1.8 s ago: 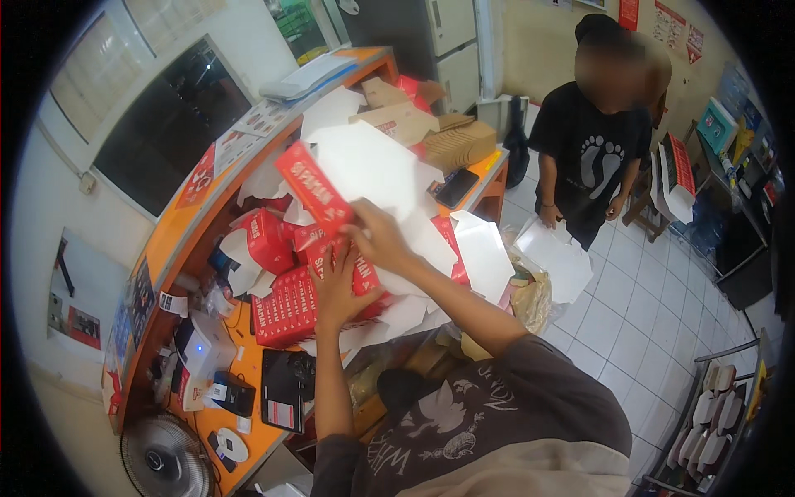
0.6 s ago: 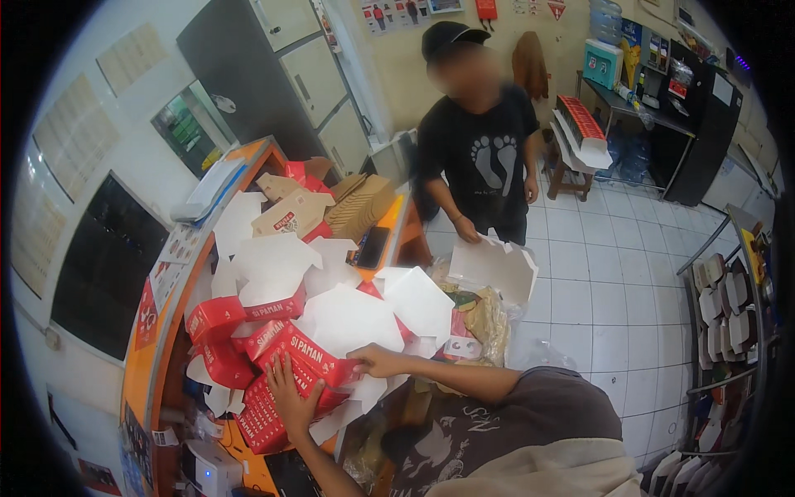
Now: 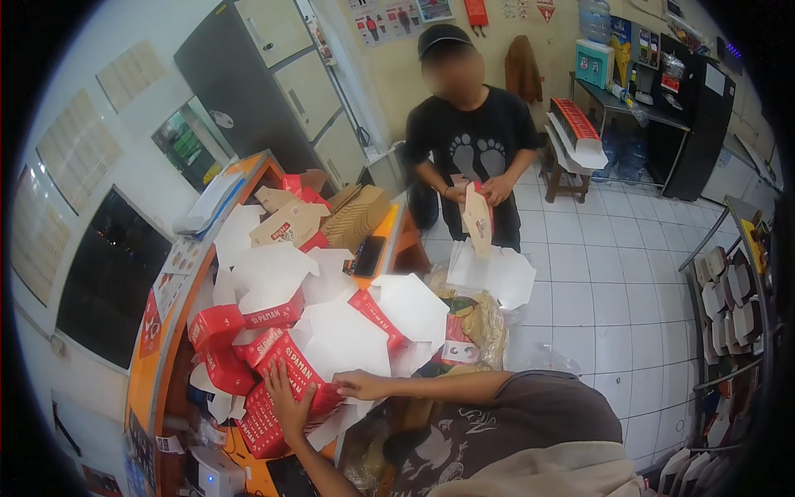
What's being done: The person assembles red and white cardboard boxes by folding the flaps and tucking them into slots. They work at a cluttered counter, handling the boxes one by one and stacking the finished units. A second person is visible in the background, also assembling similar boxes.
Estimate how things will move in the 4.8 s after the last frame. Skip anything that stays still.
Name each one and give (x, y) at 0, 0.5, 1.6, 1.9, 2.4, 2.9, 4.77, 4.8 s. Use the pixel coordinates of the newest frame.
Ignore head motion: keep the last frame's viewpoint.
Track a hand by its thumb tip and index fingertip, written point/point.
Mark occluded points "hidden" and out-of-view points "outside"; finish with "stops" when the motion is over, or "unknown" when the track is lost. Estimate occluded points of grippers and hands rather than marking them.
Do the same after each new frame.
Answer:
red and white cardboard box: (270, 291) (270, 291) (270, 291) (270, 291) (270, 291) (270, 291) (323, 249) (327, 248)
right hand: (337, 393)/(337, 389) (336, 395)/(333, 391) (289, 344)/(285, 331) (290, 344)/(285, 329) (305, 335)/(302, 326) (308, 339)/(303, 331) (350, 271)/(350, 262) (354, 277)/(354, 268)

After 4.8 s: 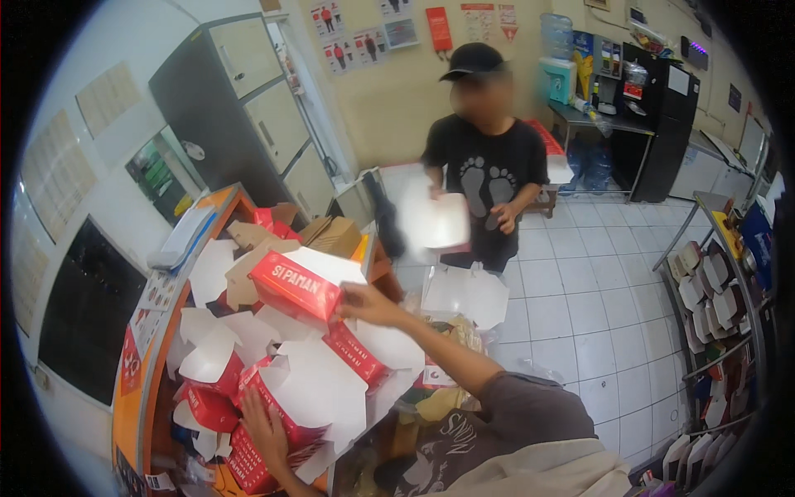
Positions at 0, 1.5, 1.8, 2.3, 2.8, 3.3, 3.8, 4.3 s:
red and white cardboard box: (302, 282) (299, 380) (304, 375) (301, 381) (305, 382) (305, 384) stops
left hand: (279, 408)/(252, 389) (301, 415)/(269, 392) stops
right hand: (331, 310)/(329, 301) (320, 415)/(321, 398) (319, 408)/(326, 395) (316, 415)/(319, 402) (341, 407)/(335, 405) (335, 419)/(330, 414) (334, 417)/(326, 409) (298, 374)/(288, 366)

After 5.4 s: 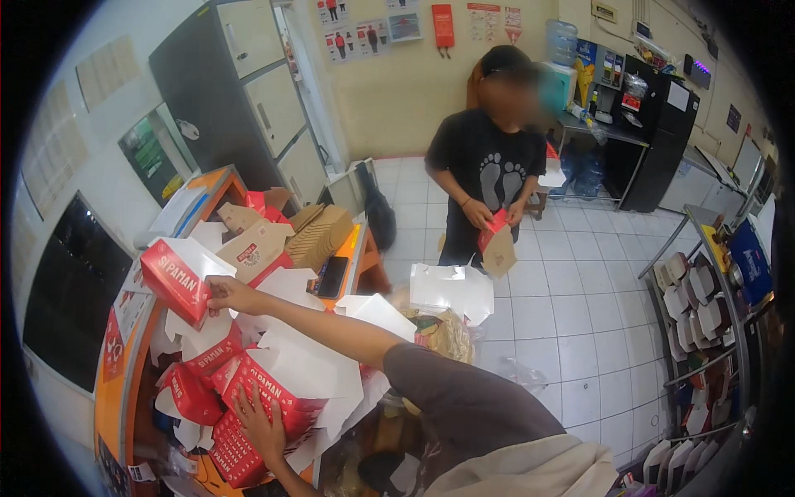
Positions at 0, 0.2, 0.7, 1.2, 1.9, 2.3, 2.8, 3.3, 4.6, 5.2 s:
red and white cardboard box: (184, 278) (226, 279) (339, 328) (328, 344) (335, 347) (338, 348) (340, 343) (340, 343) (351, 343) (346, 352)
red cardboard box with tan lid: (209, 344) (209, 344) (209, 344) (209, 344) (209, 344) (209, 344) (193, 403) (140, 406) (173, 404) (173, 404)
right hand: (209, 310)/(204, 303) (263, 317)/(260, 309) (344, 377)/(343, 369) (342, 386)/(342, 378) (347, 387)/(346, 380) (356, 388)/(355, 382) (359, 383)/(358, 375) (359, 384)/(360, 378) (368, 385)/(366, 376) (361, 395)/(361, 387)

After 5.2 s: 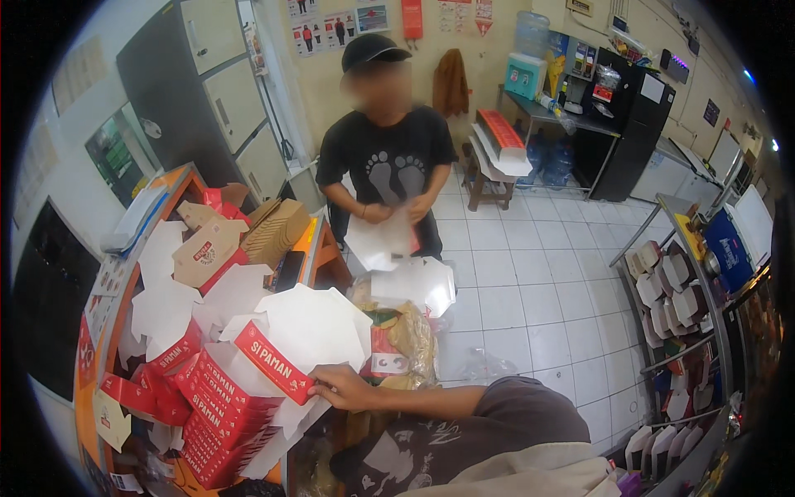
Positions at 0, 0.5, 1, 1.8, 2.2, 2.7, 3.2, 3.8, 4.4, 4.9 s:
red and white cardboard box: (292, 349) (292, 347) (290, 349) (292, 347) (293, 349) (292, 352) (290, 357) (287, 360) (294, 343) (304, 301)
left hand: (211, 432)/(164, 398) (213, 430)/(168, 393) (210, 428)/(169, 390) (210, 429)/(173, 392) (210, 436)/(176, 399) (213, 440)/(181, 405) (211, 445)/(182, 409) (201, 461)/(173, 425) (227, 380)/(202, 369) (231, 381)/(203, 368)
right hand: (312, 392)/(311, 384) (310, 390)/(309, 384) (308, 390)/(308, 384) (311, 389)/(311, 382) (310, 390)/(310, 383) (312, 394)/(310, 386) (309, 398)/(307, 390) (312, 399)/(308, 391) (317, 379)/(316, 373) (334, 361)/(330, 355)

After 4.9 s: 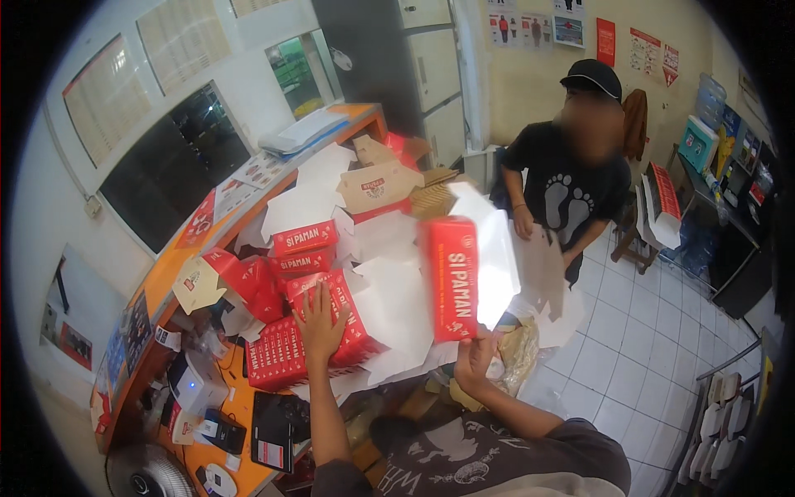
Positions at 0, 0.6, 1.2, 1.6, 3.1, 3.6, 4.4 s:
red and white cardboard box: (466, 273) (442, 285) (447, 289) (443, 290) (454, 292) (445, 295) (421, 313)
right hand: (463, 337)/(462, 330) (432, 345)/(440, 332) (434, 348)/(442, 337) (433, 350)/(441, 338) (442, 348)/(449, 339) (437, 350)/(445, 338) (419, 364)/(426, 353)

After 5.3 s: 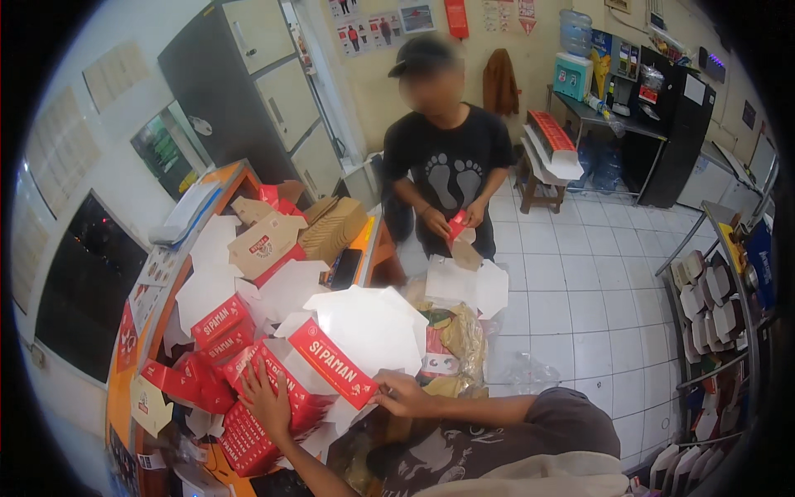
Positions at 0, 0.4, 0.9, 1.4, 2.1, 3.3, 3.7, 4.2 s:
red and white cardboard box: (348, 352) (347, 349) (353, 352) (352, 349) (350, 355) (316, 346) stops
right hand: (370, 401)/(370, 389) (369, 396)/(370, 385) (374, 398)/(375, 386) (372, 392)/(372, 379) (372, 396)/(374, 385) (338, 380)/(338, 365) (323, 384)/(325, 366) (320, 386)/(323, 369)

